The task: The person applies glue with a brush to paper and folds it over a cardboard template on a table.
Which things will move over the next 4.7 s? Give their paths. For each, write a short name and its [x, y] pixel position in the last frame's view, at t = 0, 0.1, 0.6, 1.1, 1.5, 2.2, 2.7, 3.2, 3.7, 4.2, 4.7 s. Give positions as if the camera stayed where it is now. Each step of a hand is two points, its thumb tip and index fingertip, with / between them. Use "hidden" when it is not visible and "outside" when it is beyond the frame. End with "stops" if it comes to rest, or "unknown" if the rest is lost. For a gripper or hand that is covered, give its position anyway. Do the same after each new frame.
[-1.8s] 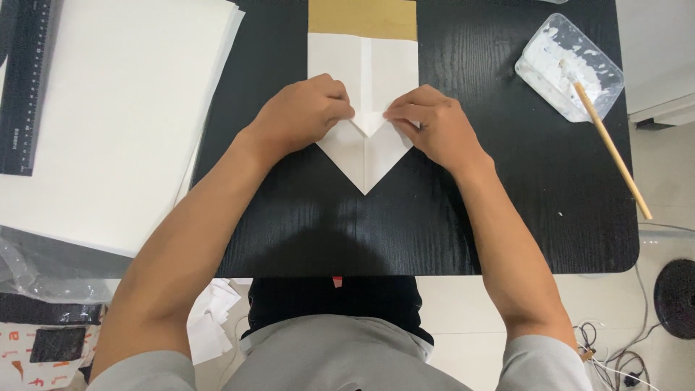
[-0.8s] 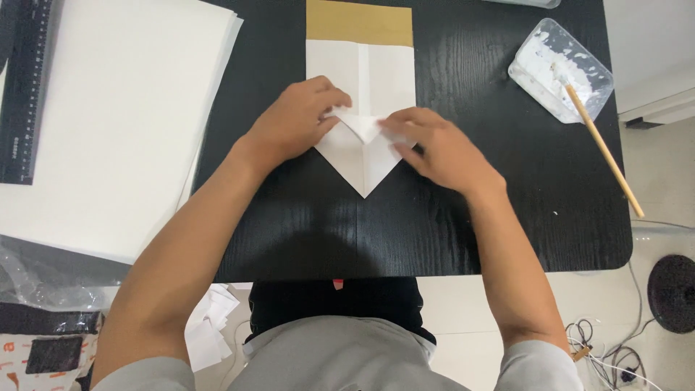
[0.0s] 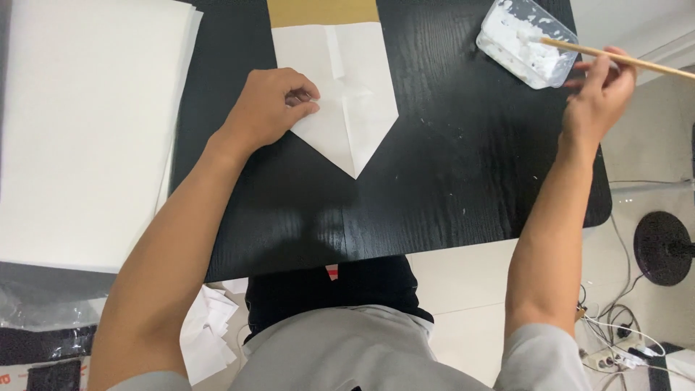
white paper folded around brown cardboard template: [337, 74] [337, 71] [339, 60] [337, 57] [336, 53] [335, 54] [335, 55] [340, 53] [339, 55] stops
wooden-handled glue brush: [610, 55] [611, 40] [592, 16] [589, 19] [602, 17] [605, 34] [609, 41] [608, 19] [518, 37] [473, 70] [437, 76]
left hand: [316, 105]/[317, 100] [315, 103]/[317, 100] [318, 94]/[320, 87] [319, 93]/[320, 85] [318, 88]/[320, 82] [316, 90]/[319, 83] [317, 92]/[319, 82] [320, 90]/[322, 79] [322, 90]/[324, 76] [319, 91]/[324, 75] [320, 92]/[322, 65]
right hand: [609, 56]/[606, 49] [616, 32]/[602, 33] [608, 15]/[595, 15] [596, 22]/[583, 22] [616, 25]/[615, 27] [613, 44]/[609, 44] [618, 47]/[610, 48] [648, 42]/[630, 43] [557, 35]/[541, 46] [461, 79]/[473, 81] [418, 88]/[426, 88]

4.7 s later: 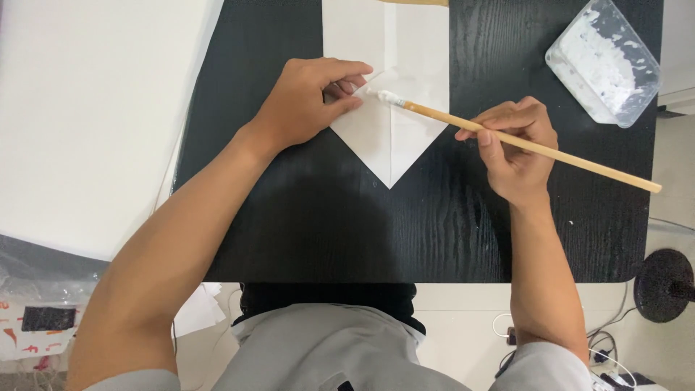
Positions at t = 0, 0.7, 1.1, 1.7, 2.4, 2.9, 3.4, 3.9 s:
white paper folded around brown cardboard template: [388, 67] [387, 71] [389, 75] [391, 85] stops
wooden-handled glue brush: [516, 141] [525, 134] [547, 136] [486, 172] [468, 181] [469, 180] [466, 182] [472, 171]
left hand: [361, 101]/[370, 72] [362, 103]/[371, 71] [363, 103]/[371, 77] [367, 102]/[371, 80] [368, 101]/[370, 87] [367, 102]/[368, 90] stops
right hand: [479, 126]/[487, 127] [494, 115]/[504, 121] [532, 116]/[539, 126] [485, 171]/[493, 174] [457, 174]/[463, 176] [458, 171]/[465, 174] [453, 173]/[458, 175] [465, 168]/[472, 170]

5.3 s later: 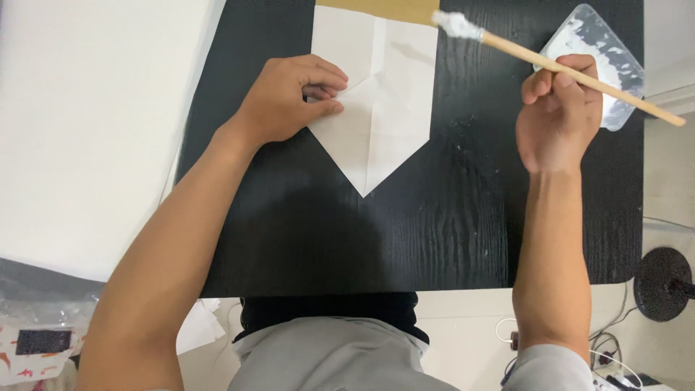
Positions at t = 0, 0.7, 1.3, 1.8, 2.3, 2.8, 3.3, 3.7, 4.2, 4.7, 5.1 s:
white paper folded around brown cardboard template: [374, 76] [374, 82] [375, 84] [375, 86] stops
wooden-handled glue brush: [559, 68] [540, 83] [535, 84] [533, 80] [530, 82] [529, 84] [531, 86] [523, 81] [522, 79] [526, 81] [527, 81]
right hand: [562, 72]/[561, 69] [544, 71]/[528, 82] [536, 74]/[523, 81] [537, 70]/[523, 76] [547, 69]/[537, 80] [541, 72]/[528, 81] [544, 73]/[535, 82] [530, 72]/[514, 76] stops

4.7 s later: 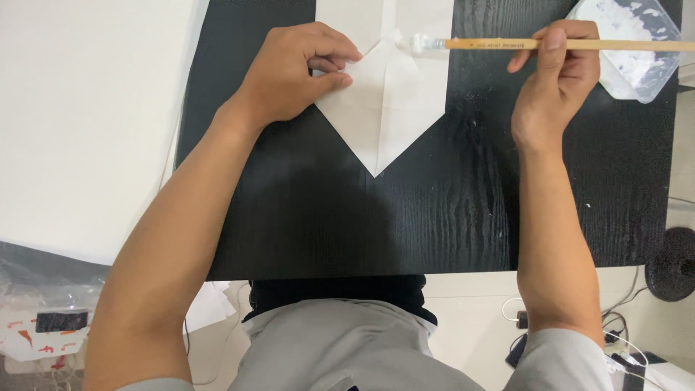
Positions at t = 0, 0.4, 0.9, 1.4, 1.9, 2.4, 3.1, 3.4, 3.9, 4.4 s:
wooden-handled glue brush: [554, 45] [556, 45] [563, 46] [563, 50] [556, 77] [563, 75] [584, 62] [692, 48] [694, 117] [653, 117]
right hand: [558, 34]/[540, 41] [559, 33]/[541, 42] [561, 35]/[545, 46] [572, 37]/[549, 46] [525, 61]/[511, 67] [552, 58]/[544, 69] [574, 47]/[550, 60] outside [649, 104]/[681, 99] [542, 164]/[549, 180]

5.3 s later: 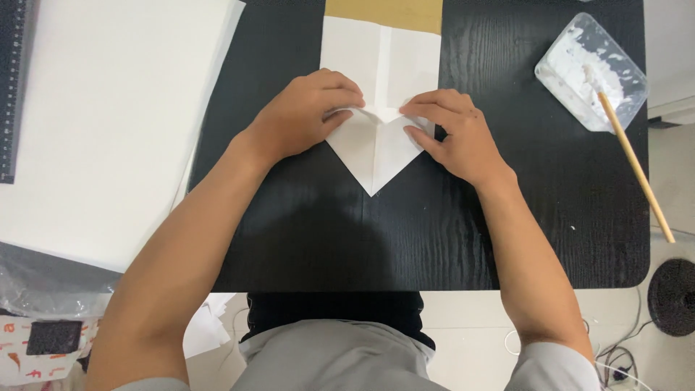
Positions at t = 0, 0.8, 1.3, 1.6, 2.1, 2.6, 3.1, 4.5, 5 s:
left hand: [349, 114]/[361, 107] [350, 114]/[364, 131] [364, 118]/[351, 130] [369, 129]/[361, 143] [371, 127]/[361, 143] [372, 130]/[362, 142] [340, 94]/[346, 105] [501, 298]/[572, 225] [344, 178]/[366, 171]
right hand: [407, 129]/[401, 111] [398, 133]/[381, 130] [394, 137]/[382, 135] [401, 138]/[390, 142] [417, 133]/[396, 135] [419, 131]/[398, 134] [415, 139]/[388, 135] [418, 159]/[395, 146] [415, 189]/[379, 176]

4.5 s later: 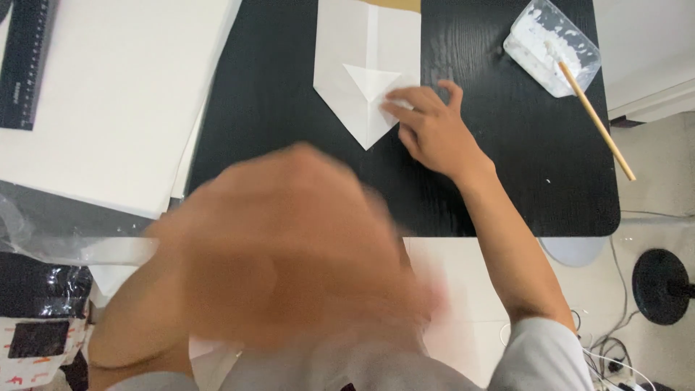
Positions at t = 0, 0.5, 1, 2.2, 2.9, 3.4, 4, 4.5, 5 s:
white paper folded around brown cardboard template: [367, 56] [370, 52] [370, 81] [373, 135] [363, 117] [359, 110] [366, 121] [369, 126] [365, 113]
left hand: [472, 186]/[525, 127] [336, 146]/[356, 142] [348, 186]/[358, 168] [345, 214]/[344, 217] [370, 208]/[380, 200] [370, 219]/[377, 201] [349, 213]/[346, 203] [343, 209]/[346, 207] [345, 183]/[355, 184]
right hand: [402, 127]/[381, 116] [401, 156]/[367, 144] [391, 198]/[387, 154] [393, 212]/[395, 215] [386, 213]/[386, 194] [393, 212]/[386, 183] [386, 211]/[392, 198] [391, 205]/[395, 206] [395, 191]/[398, 194]

